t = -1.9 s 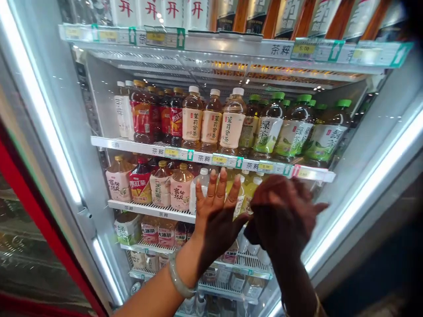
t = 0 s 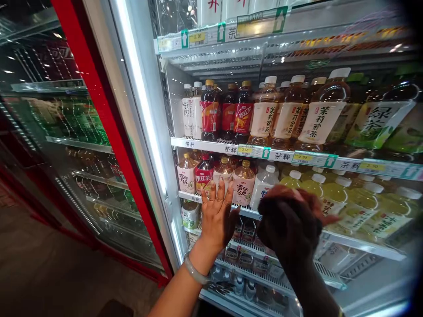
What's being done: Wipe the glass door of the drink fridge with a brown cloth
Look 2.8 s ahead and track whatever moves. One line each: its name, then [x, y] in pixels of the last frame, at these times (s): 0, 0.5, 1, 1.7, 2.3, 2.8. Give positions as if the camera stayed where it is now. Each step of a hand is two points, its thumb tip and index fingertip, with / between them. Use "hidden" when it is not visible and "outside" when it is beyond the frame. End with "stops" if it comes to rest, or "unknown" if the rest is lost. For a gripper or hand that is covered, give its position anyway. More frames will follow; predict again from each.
brown cloth: [284, 211] [248, 201] [215, 193] [190, 198] [204, 224] [191, 223]
left hand: [232, 206]/[230, 188] [202, 205]/[200, 187] [181, 204]/[178, 186] [177, 202]/[173, 187] [185, 213]/[183, 196] [175, 222]/[174, 206]
right hand: [268, 216]/[278, 206] [237, 206]/[238, 196] [210, 198]/[208, 187] [186, 208]/[178, 197] [207, 231]/[197, 222] [193, 231]/[183, 222]

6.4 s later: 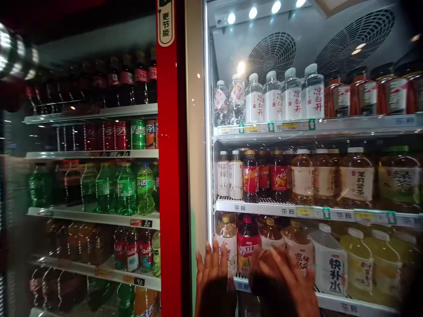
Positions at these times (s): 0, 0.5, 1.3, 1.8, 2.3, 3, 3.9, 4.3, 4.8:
brown cloth: [268, 267] [253, 240] [229, 196] [234, 166] [251, 157] [276, 211] [265, 171] [261, 173] [261, 169]
left hand: [219, 265]/[221, 247] [217, 266]/[221, 247] [234, 226]/[224, 198] [250, 208]/[241, 174] [276, 199]/[262, 157] [273, 207]/[282, 181] [268, 188]/[288, 163] [271, 186]/[281, 167] [275, 179]/[279, 159]

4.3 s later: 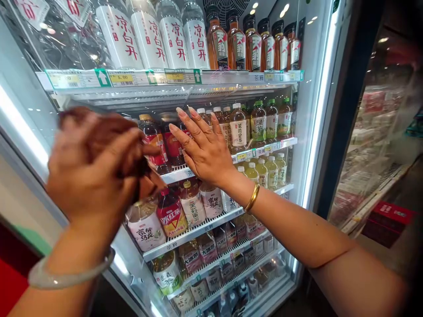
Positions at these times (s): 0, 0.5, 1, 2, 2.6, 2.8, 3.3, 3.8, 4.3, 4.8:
brown cloth: [112, 148] [114, 143] [172, 128] [231, 110] [254, 125] [259, 123] [268, 112] [278, 110] [288, 105] [298, 115]
left hand: [144, 161]/[139, 134] [145, 151]/[141, 124] [187, 136]/[191, 110] [238, 130]/[246, 101] [259, 128]/[262, 115] [264, 124]/[270, 113] [272, 115]/[280, 102] [290, 114]/[292, 105] [301, 106]/[298, 99] [312, 118]/[307, 113]
right hand: [185, 148]/[169, 127] [211, 142]/[197, 119] [220, 141]/[211, 118] [250, 127]/[245, 105] [268, 124]/[263, 105] [270, 124]/[266, 105] [279, 119]/[276, 102] [293, 114]/[291, 97] [299, 117]/[295, 102] [308, 119]/[303, 104]

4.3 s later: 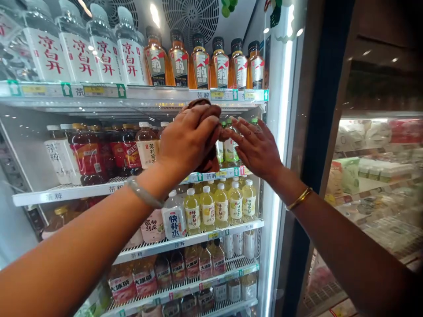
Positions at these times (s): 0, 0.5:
brown cloth: [205, 134] [228, 146]
left hand: [220, 137]/[223, 127] [243, 153]/[243, 144]
right hand: [235, 148]/[225, 130] [249, 151]/[241, 133]

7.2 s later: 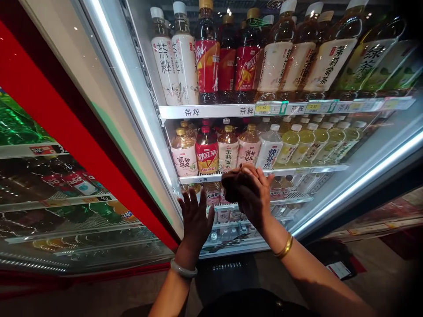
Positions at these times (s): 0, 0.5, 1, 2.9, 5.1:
brown cloth: [238, 185] [249, 185] hidden [314, 178] hidden
left hand: [211, 206]/[203, 191] [216, 201]/[212, 190] [236, 199]/[237, 186] [276, 201]/[282, 186] [286, 202]/[296, 194]
right hand: [238, 193]/[230, 189] [251, 193]/[243, 189] unknown

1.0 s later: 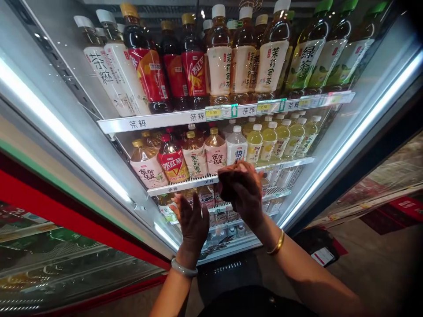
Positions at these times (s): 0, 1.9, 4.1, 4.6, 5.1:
brown cloth: hidden [275, 177] hidden [280, 209] [285, 212]
left hand: [204, 207]/[196, 196] [245, 203]/[245, 189] [259, 201]/[264, 194] [263, 209]/[270, 206] [269, 213]/[273, 208]

